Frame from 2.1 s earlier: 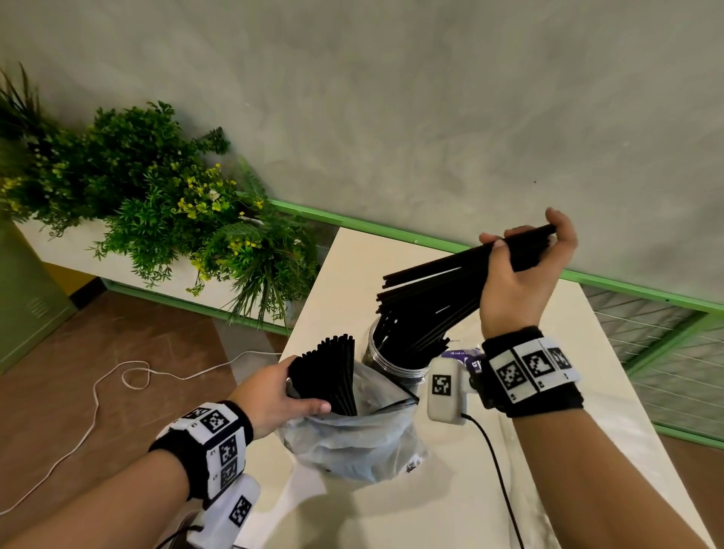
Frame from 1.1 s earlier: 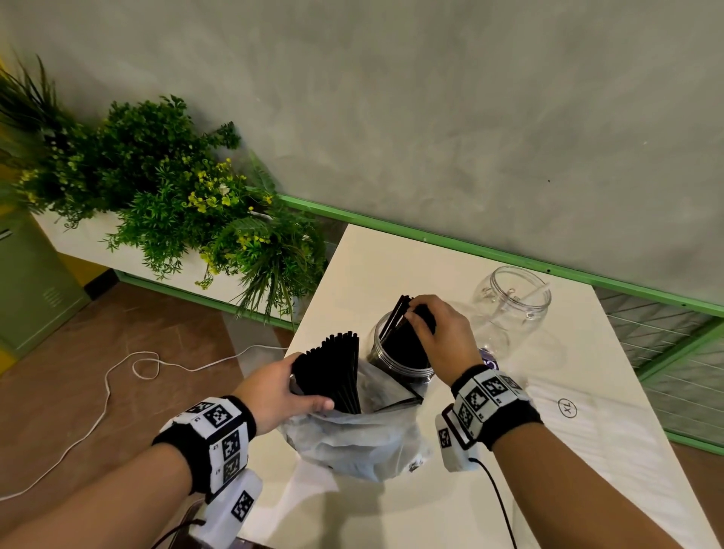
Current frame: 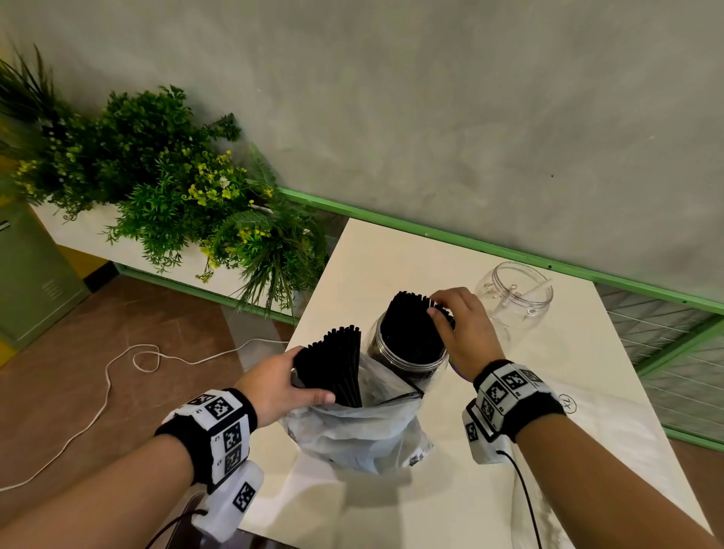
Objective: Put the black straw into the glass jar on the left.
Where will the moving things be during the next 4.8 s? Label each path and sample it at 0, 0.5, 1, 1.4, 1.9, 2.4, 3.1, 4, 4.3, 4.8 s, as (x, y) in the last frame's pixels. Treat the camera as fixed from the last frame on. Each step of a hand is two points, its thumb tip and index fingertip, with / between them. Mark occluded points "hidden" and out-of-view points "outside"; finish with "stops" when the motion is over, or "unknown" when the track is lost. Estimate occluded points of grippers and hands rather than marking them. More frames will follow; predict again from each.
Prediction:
right hand: (432, 309)/(431, 300) (440, 333)/(441, 304) (427, 335)/(429, 303) (381, 325)/(384, 284) (398, 291)/(397, 286) (417, 318)/(416, 280) (393, 300)/(401, 288) (404, 306)/(407, 299) (397, 311)/(399, 294) (399, 302)/(396, 302)

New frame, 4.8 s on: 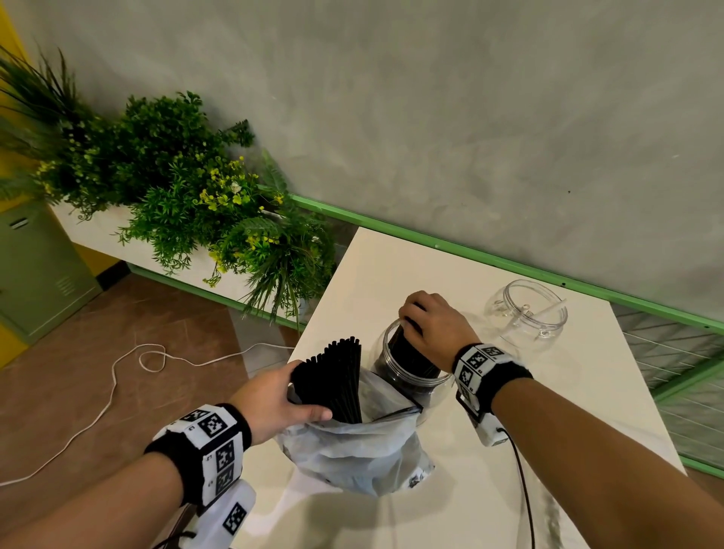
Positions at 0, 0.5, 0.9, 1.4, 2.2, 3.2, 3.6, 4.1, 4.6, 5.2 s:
bunch of black straws: hidden hidden hidden hidden hidden (380, 399) (383, 411) (392, 391) (398, 364) (470, 308)
plastic bag of black straws: (352, 430) (352, 431) (354, 438) (354, 442) (332, 445) (331, 449) (334, 450) (341, 446) (345, 445) (354, 442)
left hand: (335, 414)/(322, 375) (335, 415)/(321, 375) (336, 419)/(323, 377) (338, 425)/(321, 384) (332, 435)/(316, 399) (330, 428)/(312, 396) (328, 426)/(315, 396) (331, 425)/(318, 390) (339, 425)/(323, 387) (336, 421)/(325, 381)
right hand: (406, 320)/(402, 318) (413, 313)/(409, 300) (401, 326)/(396, 299) (395, 333)/(395, 302) (331, 425)/(344, 391) (366, 394)/(386, 356) (376, 403)/(374, 371) (407, 362)/(401, 333) (413, 316)/(404, 284) (516, 263)/(545, 231)

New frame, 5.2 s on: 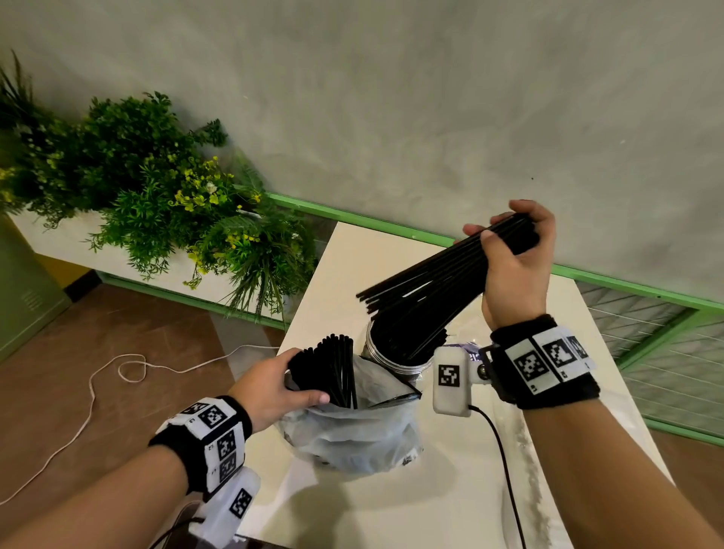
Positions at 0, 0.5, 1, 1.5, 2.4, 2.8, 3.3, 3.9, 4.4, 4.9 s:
bunch of black straws: (447, 283) (441, 306) (421, 310) (402, 330) hidden hidden hidden hidden hidden hidden
right hand: (485, 239)/(508, 208) (472, 273)/(485, 246) (431, 280)/(439, 253) (392, 317)/(389, 302) (437, 317)/(428, 302) (407, 346)/(420, 327) (389, 292)/(387, 287) (395, 305)/(402, 287) (424, 325)/(424, 308) (434, 309)/(428, 301)

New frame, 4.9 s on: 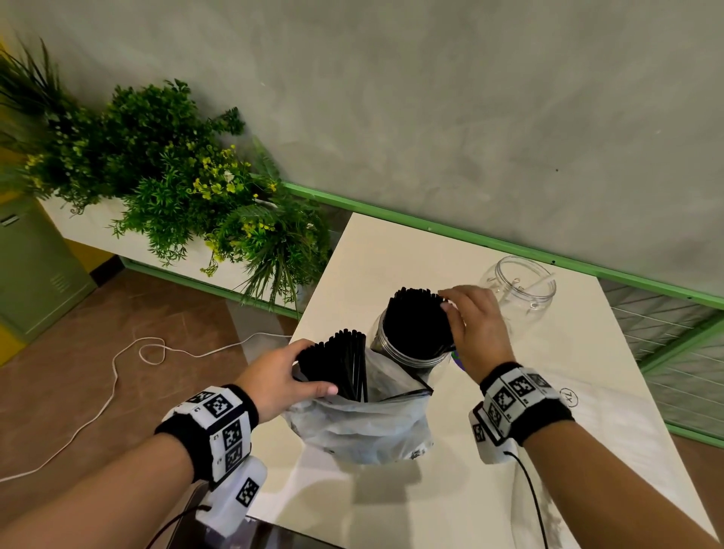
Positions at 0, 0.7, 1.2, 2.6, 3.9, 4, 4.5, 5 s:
right hand: (449, 303)/(443, 295) (400, 327)/(401, 273) (391, 324)/(392, 291) (417, 317)/(430, 291) (441, 286)/(441, 282) (438, 283)/(438, 281) (435, 302)/(443, 273) (413, 301)/(418, 284)

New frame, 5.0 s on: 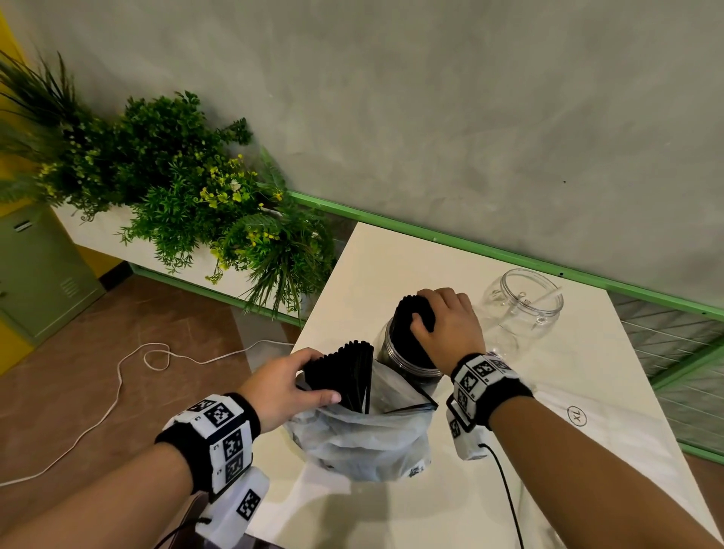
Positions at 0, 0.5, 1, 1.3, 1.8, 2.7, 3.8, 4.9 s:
bunch of black straws: hidden hidden hidden hidden (377, 376) (385, 390) (400, 372) (478, 299)
plastic bag of black straws: (359, 420) (357, 421) (345, 426) (347, 427) (343, 425) (345, 429) (356, 430) (359, 424)
right hand: (415, 314)/(421, 297) (400, 340)/(405, 307) (341, 400)/(350, 378) (345, 397)/(356, 368) (350, 379)/(364, 370) (377, 383)/(373, 353) (405, 331)/(398, 321) (531, 257)/(542, 252)

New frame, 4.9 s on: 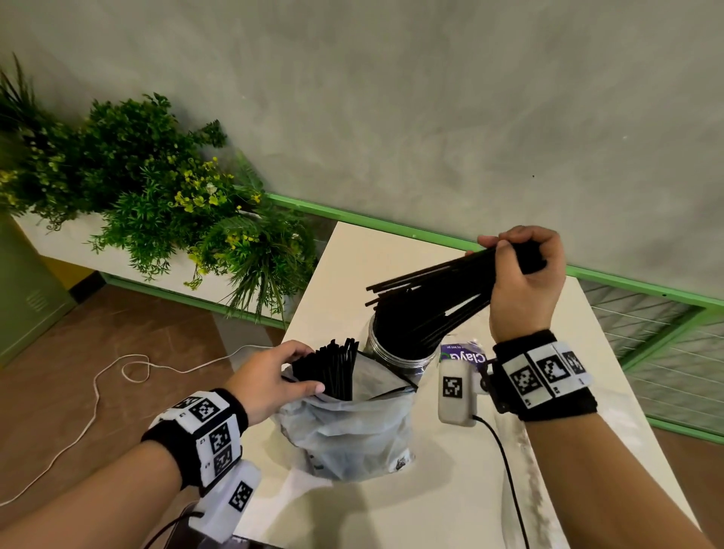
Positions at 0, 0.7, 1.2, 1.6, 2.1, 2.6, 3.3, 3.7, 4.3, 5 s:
bunch of black straws: (455, 289) (430, 296) (422, 308) (410, 314) (420, 322) (417, 324) hidden hidden hidden hidden
right hand: (501, 247)/(511, 241) (453, 245)/(449, 233) (441, 264)/(436, 254) (407, 288)/(403, 268) (413, 302)/(430, 275) (426, 314)/(424, 295) (400, 317)/(389, 290) (386, 324)/(377, 305) (373, 304)/(381, 294) (387, 287)/(383, 282)

